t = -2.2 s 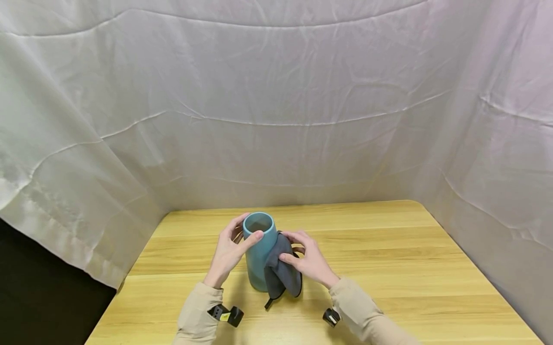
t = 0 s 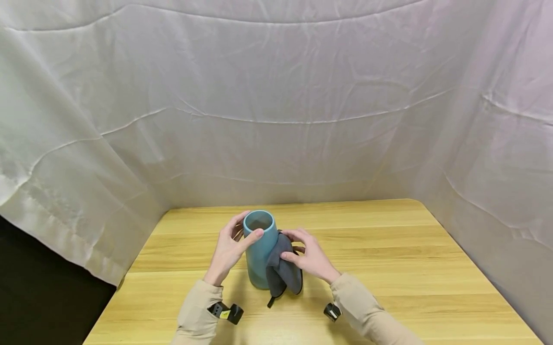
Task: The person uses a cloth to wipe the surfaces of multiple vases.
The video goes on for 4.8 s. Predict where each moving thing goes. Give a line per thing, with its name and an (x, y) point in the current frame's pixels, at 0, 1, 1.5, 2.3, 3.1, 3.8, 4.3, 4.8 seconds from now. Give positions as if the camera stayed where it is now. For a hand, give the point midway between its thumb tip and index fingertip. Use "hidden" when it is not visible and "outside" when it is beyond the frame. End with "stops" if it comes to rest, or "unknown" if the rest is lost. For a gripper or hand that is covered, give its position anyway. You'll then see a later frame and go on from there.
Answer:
dark gray cloth: (283, 265) (283, 263) (285, 266) (285, 264) (285, 261) (285, 260) (285, 260) (284, 253)
right hand: (282, 243) (282, 239) (280, 235) (286, 253) (285, 246) (284, 245) (284, 245) (282, 233)

